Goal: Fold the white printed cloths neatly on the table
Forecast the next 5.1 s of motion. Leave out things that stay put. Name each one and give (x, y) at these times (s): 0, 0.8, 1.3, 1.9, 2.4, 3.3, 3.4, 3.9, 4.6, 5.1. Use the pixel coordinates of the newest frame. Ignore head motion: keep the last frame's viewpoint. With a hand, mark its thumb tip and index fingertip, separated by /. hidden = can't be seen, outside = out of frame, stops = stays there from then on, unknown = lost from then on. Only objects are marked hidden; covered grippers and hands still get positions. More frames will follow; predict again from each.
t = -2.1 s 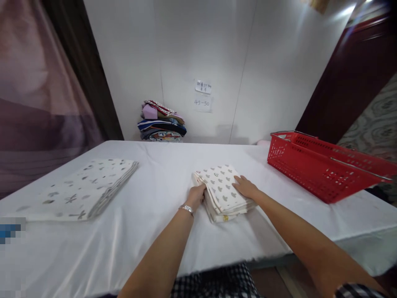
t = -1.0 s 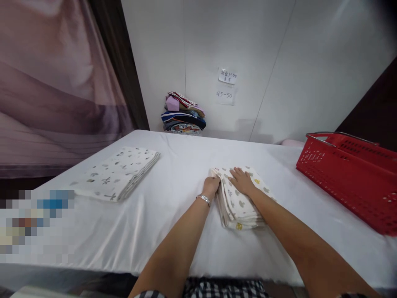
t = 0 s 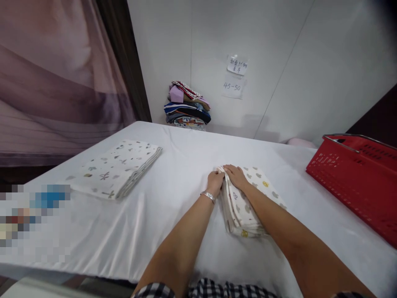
left hand: (224, 174)/(224, 174) (221, 172)/(218, 169) unknown
right hand: (226, 168)/(222, 167) (225, 169)/(219, 167) (225, 174)/(221, 172) (220, 168)/(223, 171) (219, 167)/(218, 169) (234, 203)/(233, 206) (233, 204)/(232, 206) (233, 224)/(230, 211) (240, 225)/(230, 218) (238, 226)/(229, 220)

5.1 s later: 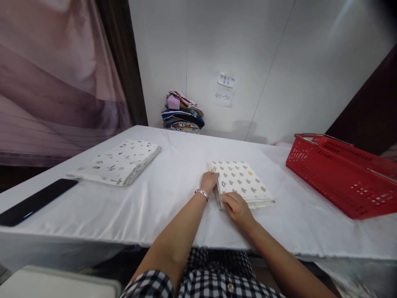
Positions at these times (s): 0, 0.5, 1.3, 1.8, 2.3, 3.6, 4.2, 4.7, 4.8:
stack of folded white cloths with gray and yellow prints: (239, 183) (240, 182) (241, 181) (234, 183) (232, 185) (222, 168) stops
left hand: (219, 174)/(218, 179) (218, 168)/(217, 174) (225, 166)/(220, 159) (227, 176)/(223, 169) unknown
right hand: (227, 201)/(219, 198) (226, 204)/(219, 200) (245, 193)/(239, 185) (258, 185)/(254, 180) (254, 179)/(256, 174) (241, 176)/(245, 172) (238, 181)/(236, 183) (234, 187)/(234, 186) (234, 186)/(234, 186)

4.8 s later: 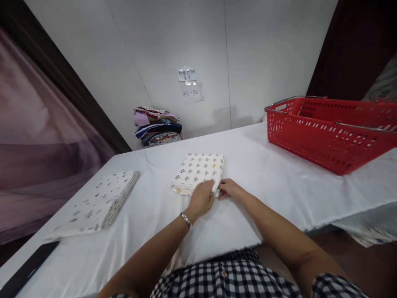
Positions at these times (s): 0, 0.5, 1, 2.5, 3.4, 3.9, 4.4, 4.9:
stack of folded white cloths with gray and yellow prints: (200, 173) (200, 174) (200, 175) (204, 180) (203, 179) (207, 176) (209, 179) (213, 178)
left hand: (209, 194)/(215, 182) (208, 196)/(214, 184) (194, 192)/(200, 185) (190, 183)/(187, 176) (208, 203)/(210, 198) (208, 201)/(210, 198) (201, 195)/(205, 190) (192, 184)/(193, 178)
right hand: (215, 188)/(215, 187) (216, 187)/(216, 184) (215, 198)/(209, 192) (192, 169)/(189, 161) (189, 168)/(191, 164) (214, 156)/(217, 152) (221, 161)/(225, 156) (225, 163)/(234, 163)

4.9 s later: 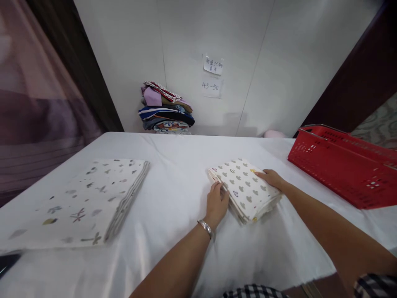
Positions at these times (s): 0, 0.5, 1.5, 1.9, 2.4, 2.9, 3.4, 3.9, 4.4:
stack of folded white cloths with gray and yellow prints: (244, 188) (247, 184) (251, 181) (259, 182) (261, 181) (262, 181) (261, 182) (261, 181) (256, 181)
left hand: (227, 192)/(226, 184) (227, 193)/(230, 188) (214, 178)/(216, 167) (233, 199)/(234, 197) (248, 198)/(249, 196) (248, 200)/(247, 197) (243, 198)/(244, 197) (252, 203)/(256, 193) (252, 205)/(254, 194)
right hand: (255, 173)/(260, 174) (236, 183)/(233, 173) (254, 217)/(243, 197) (291, 211)/(276, 196) (278, 202)/(269, 197) (280, 205)/(271, 199) (280, 204)/(271, 199) (281, 204)/(272, 199) (261, 181)/(262, 172)

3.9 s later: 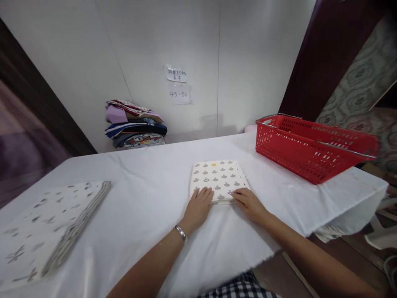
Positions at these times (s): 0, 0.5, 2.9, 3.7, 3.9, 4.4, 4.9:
stack of folded white cloths with gray and yellow prints: (218, 180) (218, 181) (198, 182) (200, 187) (198, 187) (196, 189) (196, 189)
right hand: (236, 199)/(229, 195) (224, 179)/(226, 171) (215, 176)/(217, 172) (219, 185)/(224, 174) (215, 183)/(215, 173) (182, 180)/(181, 184) (174, 178)/(176, 180)

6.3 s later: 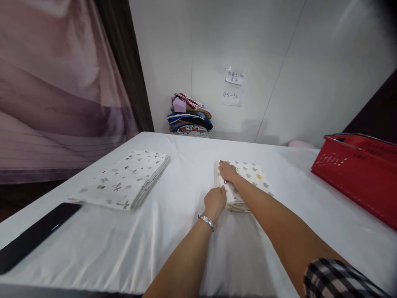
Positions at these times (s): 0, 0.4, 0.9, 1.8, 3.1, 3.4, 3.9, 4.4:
left hand: (223, 186)/(223, 196) (224, 186)/(222, 195) (239, 191)/(235, 190) (245, 203)/(245, 200) (242, 199)/(247, 198) (248, 200)/(247, 201) (245, 198)/(247, 202) (245, 198)/(246, 202)
right hand: (220, 166)/(217, 165) (223, 170)/(221, 166) (266, 198)/(261, 193) (265, 206)/(261, 202) (268, 201)/(261, 199) (267, 200)/(260, 198) (270, 203)/(263, 202) (270, 202)/(266, 205)

